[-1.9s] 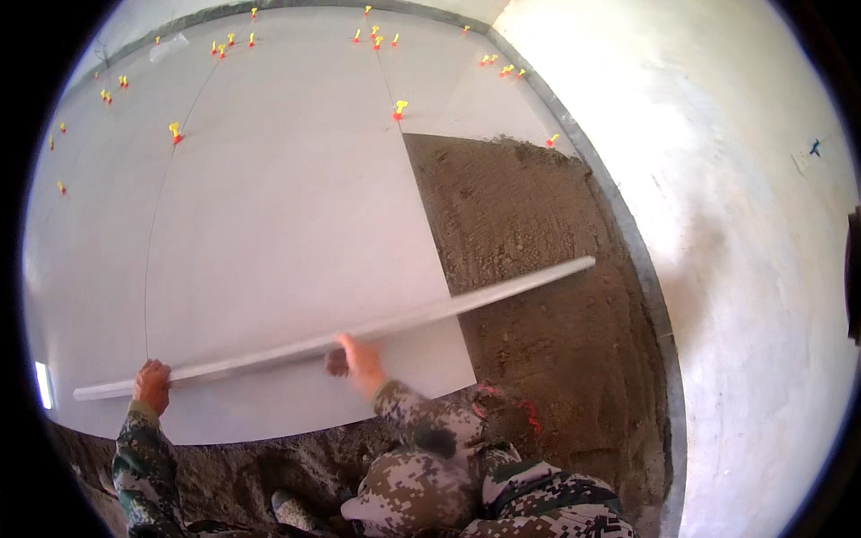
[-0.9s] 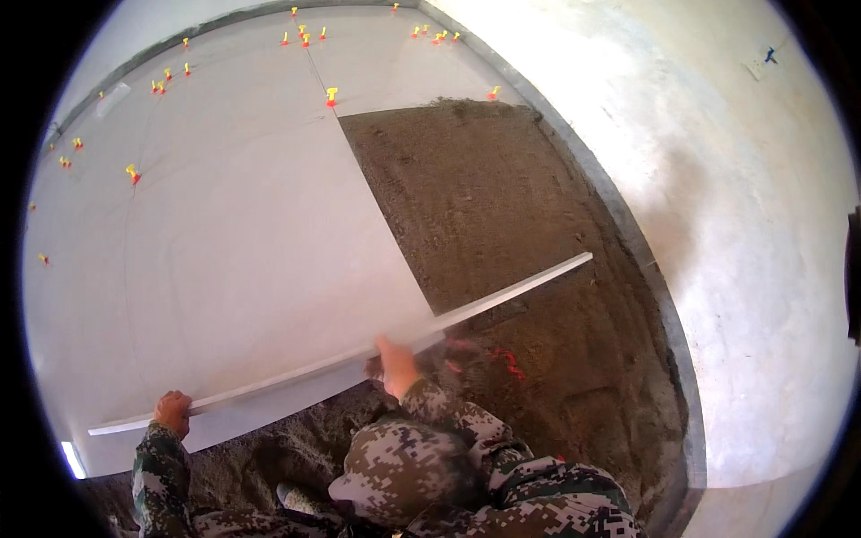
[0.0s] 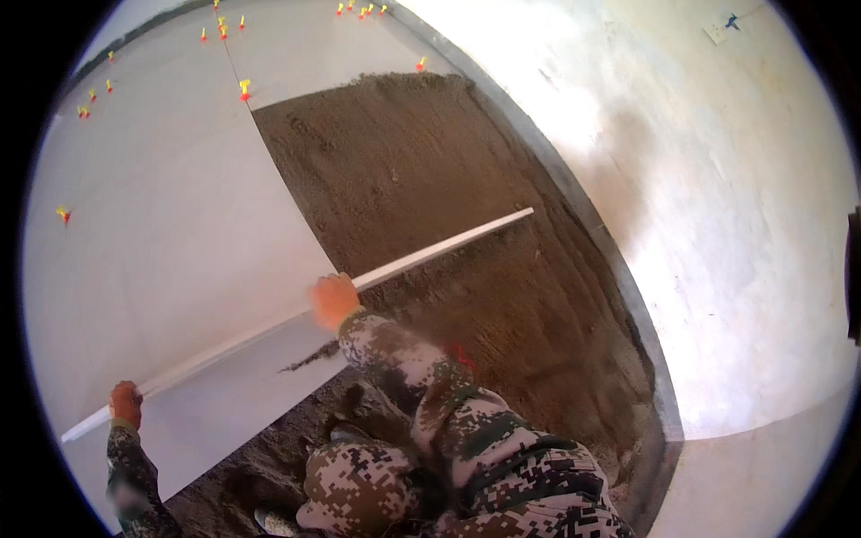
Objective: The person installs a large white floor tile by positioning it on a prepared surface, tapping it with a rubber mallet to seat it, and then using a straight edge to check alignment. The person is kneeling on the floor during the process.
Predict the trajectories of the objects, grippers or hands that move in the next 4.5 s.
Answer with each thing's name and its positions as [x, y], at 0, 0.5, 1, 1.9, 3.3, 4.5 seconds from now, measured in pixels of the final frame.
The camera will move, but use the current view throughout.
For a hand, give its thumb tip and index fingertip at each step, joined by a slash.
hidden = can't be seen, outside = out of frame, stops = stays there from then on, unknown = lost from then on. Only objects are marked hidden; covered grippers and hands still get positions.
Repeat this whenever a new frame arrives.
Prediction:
long aluminum straight edge: [289, 311] [314, 351] [309, 413] [303, 346] [261, 249] [336, 371]
left hand: [136, 396]/[135, 392] [177, 395]/[177, 394] [216, 413]/[219, 412] [143, 444]/[138, 437] [164, 448]/[157, 445] [177, 447]/[172, 447]
right hand: [321, 304]/[319, 297] [386, 326]/[386, 318] [470, 395]/[465, 389] [361, 313]/[359, 308] [280, 212]/[282, 214] [393, 339]/[391, 334]

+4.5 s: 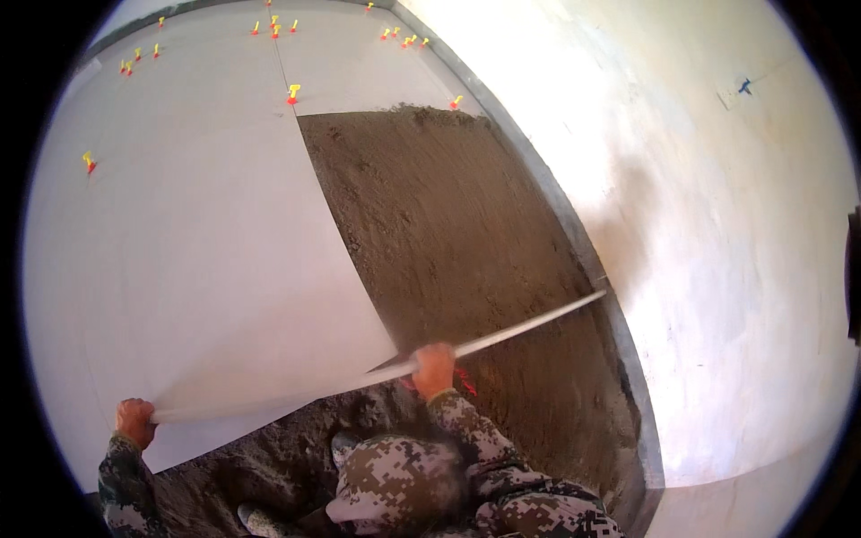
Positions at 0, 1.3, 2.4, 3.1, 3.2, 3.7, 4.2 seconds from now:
long aluminum straight edge: [352, 382] [357, 380] [337, 335] [254, 238] [243, 244] [240, 268] [237, 278]
left hand: [154, 422]/[150, 419] [154, 408]/[150, 403] [128, 426]/[120, 418] [128, 499]/[124, 499] [132, 522]/[130, 526] outside [148, 527]/[142, 523]
right hand: [414, 360]/[413, 356] [418, 363]/[418, 357] [370, 319]/[369, 316] [236, 255]/[235, 257] [219, 263]/[219, 267] [229, 278]/[226, 281] [249, 262]/[238, 262]

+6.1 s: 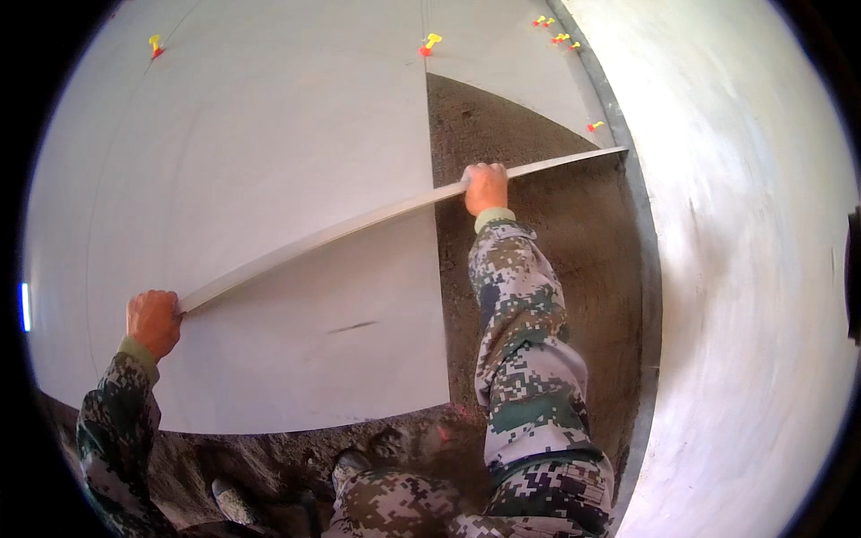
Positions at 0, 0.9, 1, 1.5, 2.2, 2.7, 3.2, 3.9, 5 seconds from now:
long aluminum straight edge: [390, 213] [402, 223] [405, 227] [403, 234] [402, 261] [410, 235] [417, 247] [396, 281] [425, 143]
left hand: [173, 314]/[169, 314] [160, 288]/[152, 286] [158, 280]/[152, 277] [151, 227]/[146, 224] [162, 199]/[160, 194] [153, 202]/[153, 196] [150, 202]/[151, 194] [146, 199]/[149, 195] [169, 170]/[167, 164]
right hand: [470, 179]/[468, 182] [456, 211]/[455, 214] [454, 217]/[453, 220] [442, 236]/[444, 235] [419, 259]/[424, 246] [432, 227]/[429, 221] [443, 247]/[444, 240] [424, 283]/[427, 269] [478, 152]/[471, 143]

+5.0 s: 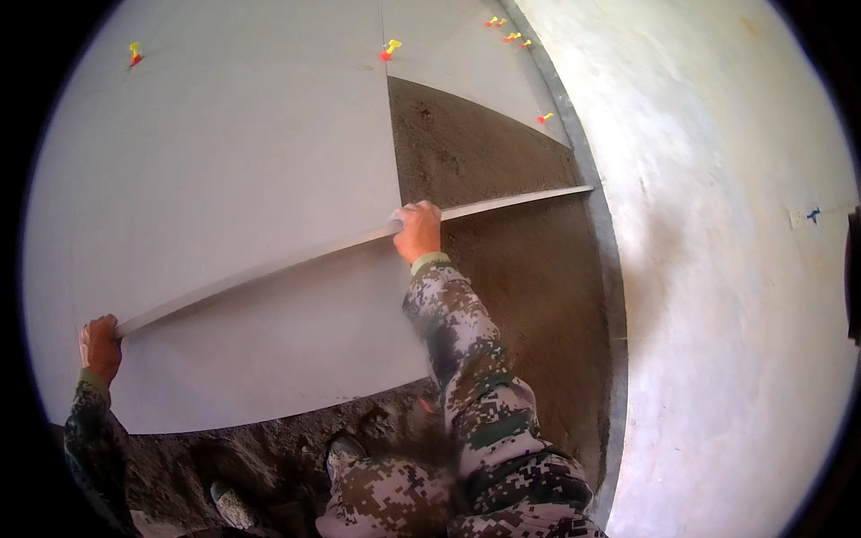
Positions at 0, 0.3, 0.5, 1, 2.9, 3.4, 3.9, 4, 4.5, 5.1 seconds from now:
long aluminum straight edge: [347, 242] [345, 213] [347, 208] [332, 201] [382, 349] [399, 353] [389, 337] [387, 342] [379, 326] [385, 276]
left hand: [113, 333]/[109, 331] [122, 324]/[118, 325] [123, 326]/[120, 327] [98, 347]/[94, 339] [101, 306]/[100, 300] unknown
right hand: [403, 227]/[394, 219] [412, 188]/[405, 184] [412, 182]/[407, 179] [380, 177]/[374, 176] [426, 353]/[427, 341] [463, 351]/[462, 342] [438, 335]/[438, 319] [434, 343]/[434, 325] [409, 325]/[409, 312] [421, 272]/[419, 262]

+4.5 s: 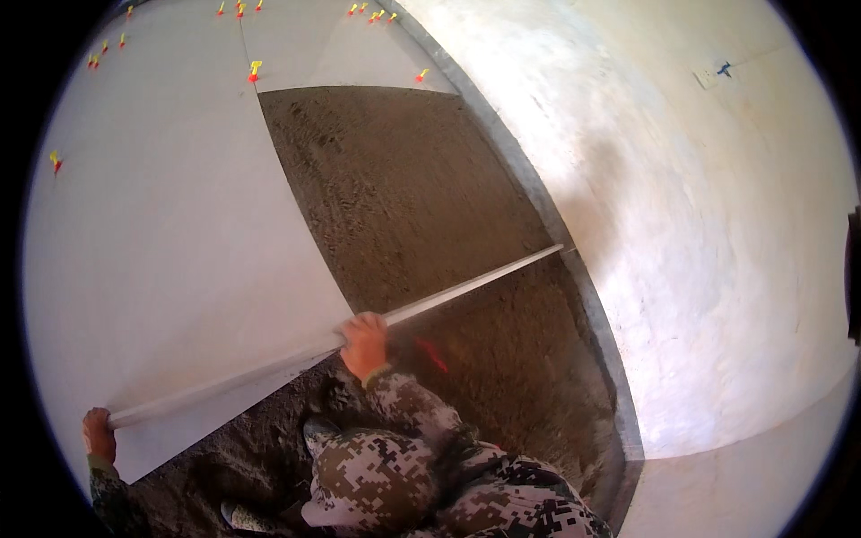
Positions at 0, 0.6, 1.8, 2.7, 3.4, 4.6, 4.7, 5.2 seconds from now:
long aluminum straight edge: [323, 346] [310, 302] [262, 221] [253, 185] [245, 182] [225, 204] [226, 200] [248, 193]
left hand: [105, 424]/[104, 416] [93, 413]/[89, 400] [76, 390]/[69, 375] [77, 373]/[71, 364] unknown
right hand: [345, 338]/[340, 329] [337, 291]/[332, 284] [302, 197]/[296, 194] [303, 153]/[296, 154] [269, 161]/[265, 162] [209, 203]/[206, 207] [211, 201]/[209, 205] [283, 166]/[279, 164]

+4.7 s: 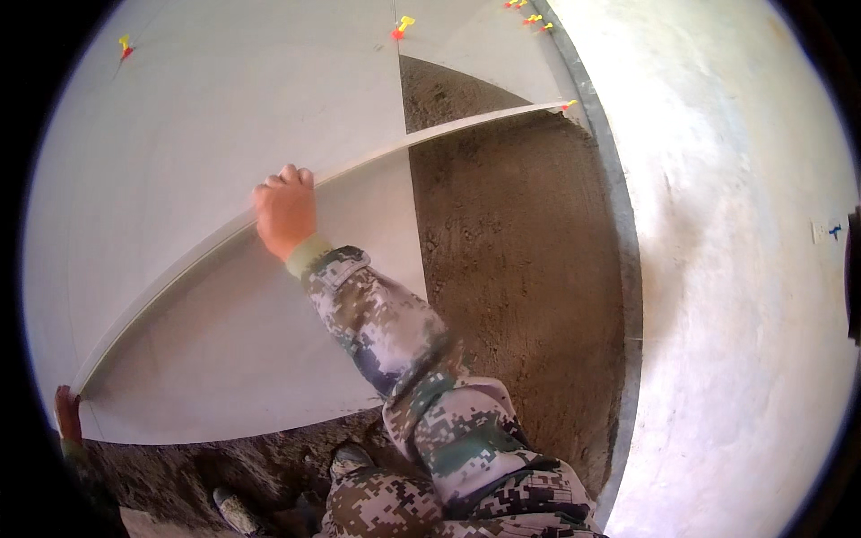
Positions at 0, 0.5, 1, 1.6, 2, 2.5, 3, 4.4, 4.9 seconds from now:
long aluminum straight edge: [296, 190] [315, 196] [308, 203] [335, 200] [333, 190] [355, 198] [367, 226] [387, 244] [386, 244]
left hand: [70, 395]/[62, 378] [110, 364]/[104, 354] [117, 367]/[112, 364] [137, 330]/[130, 320] [129, 302]/[122, 292] [130, 289]/[124, 279] [136, 278]/[133, 262] [142, 258]/[139, 247] [144, 256]/[144, 246]
right hand: [266, 205]/[263, 208] [360, 173]/[356, 169] [376, 163]/[367, 159] [396, 163]/[394, 163] [397, 164]/[394, 164] [393, 185]/[391, 185] [389, 213]/[390, 217] [398, 236]/[397, 238] [404, 244]/[404, 244]

